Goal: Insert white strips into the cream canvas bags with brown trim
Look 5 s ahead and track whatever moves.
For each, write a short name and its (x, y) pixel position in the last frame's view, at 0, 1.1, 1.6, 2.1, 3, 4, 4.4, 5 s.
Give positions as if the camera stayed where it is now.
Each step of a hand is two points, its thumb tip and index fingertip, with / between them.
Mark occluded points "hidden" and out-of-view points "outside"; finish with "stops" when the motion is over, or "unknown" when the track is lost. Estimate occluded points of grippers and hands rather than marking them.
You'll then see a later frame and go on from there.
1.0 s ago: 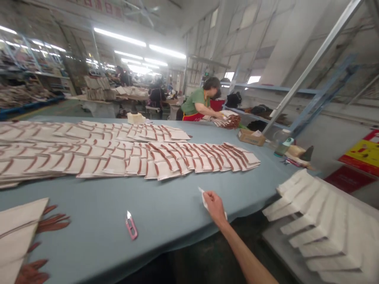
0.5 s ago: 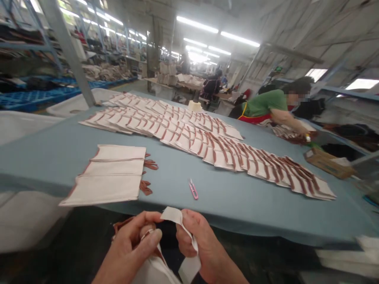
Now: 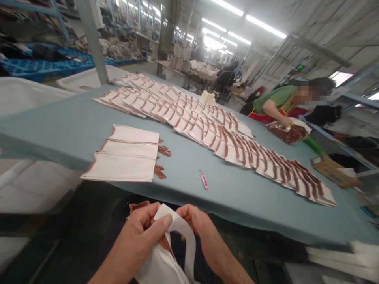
cream canvas bag with brown trim: (157, 260) (173, 272) (191, 253) (209, 235) (175, 257) (177, 235) (173, 221) (177, 227)
white strip: (186, 235) (193, 265) (205, 246) (217, 228) (186, 237) (190, 230) (191, 226) (191, 238)
left hand: (181, 221)/(171, 233) (180, 232)/(169, 240) unknown
right hand: (189, 206)/(174, 232) (193, 235)/(186, 244) (161, 235)/(165, 234) (234, 228)/(217, 232) (185, 230)/(188, 242) (185, 220)/(187, 228) (187, 218)/(189, 225) (181, 221)/(189, 225)

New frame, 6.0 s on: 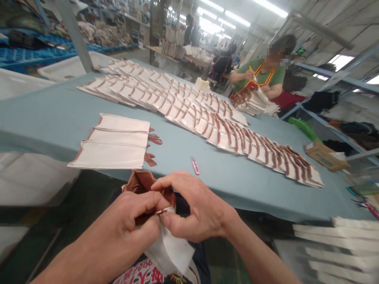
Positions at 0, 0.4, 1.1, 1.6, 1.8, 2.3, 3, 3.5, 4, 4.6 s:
cream canvas bag with brown trim: (159, 225) (157, 228) (161, 224) (161, 230) (158, 234) (161, 232) (171, 236) (163, 243) (166, 233) (171, 230)
white strip: (176, 248) (169, 250) (165, 242) (165, 252) (162, 257) (171, 247) (207, 234) (198, 221) hidden hidden
left hand: (158, 215)/(162, 233) (151, 211)/(152, 228) (151, 213)/(168, 215) (158, 213)/(145, 235) (158, 226)/(142, 241) (160, 218)/(148, 238) (149, 189)/(138, 218) (161, 215)/(155, 224) (161, 198)/(150, 212) (165, 200)/(153, 211)
right hand: (166, 215)/(154, 197) (157, 214)/(169, 219) (163, 214)/(166, 215) (174, 225)/(172, 230) (170, 232)/(170, 236) (165, 224)/(168, 230) (189, 202)/(197, 214) (184, 190)/(184, 200) (172, 209)/(174, 206) (161, 207)/(174, 209)

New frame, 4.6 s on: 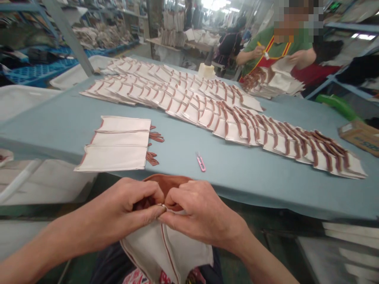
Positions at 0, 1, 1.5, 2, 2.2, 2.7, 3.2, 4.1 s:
cream canvas bag with brown trim: (167, 241) (169, 252) (170, 259) (166, 264) (162, 263) (151, 240) (159, 244) (155, 247)
left hand: (160, 206)/(147, 219) (144, 233)/(165, 231) (146, 236)/(166, 217) (134, 248)/(156, 217) (151, 230)/(160, 236) (139, 188)/(130, 220) (161, 213)/(146, 222) (158, 204)/(154, 223)
right hand: (157, 213)/(172, 215) (159, 255)/(169, 233) (154, 209)/(172, 222) (140, 266)/(179, 243) (147, 246)/(179, 237) (178, 202)/(182, 217) (183, 191)/(189, 201) (163, 210)/(171, 214)

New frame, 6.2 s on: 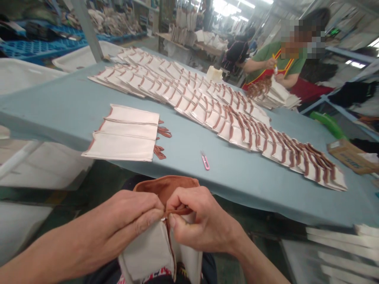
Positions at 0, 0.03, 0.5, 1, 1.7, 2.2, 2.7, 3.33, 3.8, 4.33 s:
cream canvas bag with brown trim: (161, 241) (159, 241) (144, 250) (138, 262) (154, 242) (164, 236) (165, 244) (166, 255) (177, 238) (197, 220)
right hand: (175, 220)/(175, 223) (175, 220)/(174, 224) (154, 234)/(165, 233) (135, 232)/(169, 222) (184, 188)/(188, 198) (178, 183)/(182, 193) (178, 184)/(182, 193) (176, 213)/(186, 215) (182, 197)/(191, 208) (182, 184)/(191, 186)

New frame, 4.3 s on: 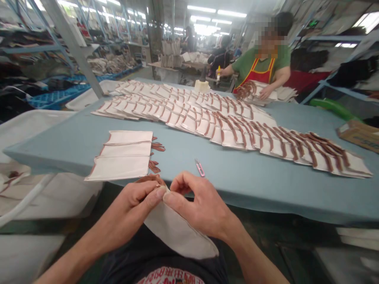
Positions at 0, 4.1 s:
cream canvas bag with brown trim: (175, 227) (321, 216)
right hand: (159, 193)/(171, 195) (371, 214)/(369, 217)

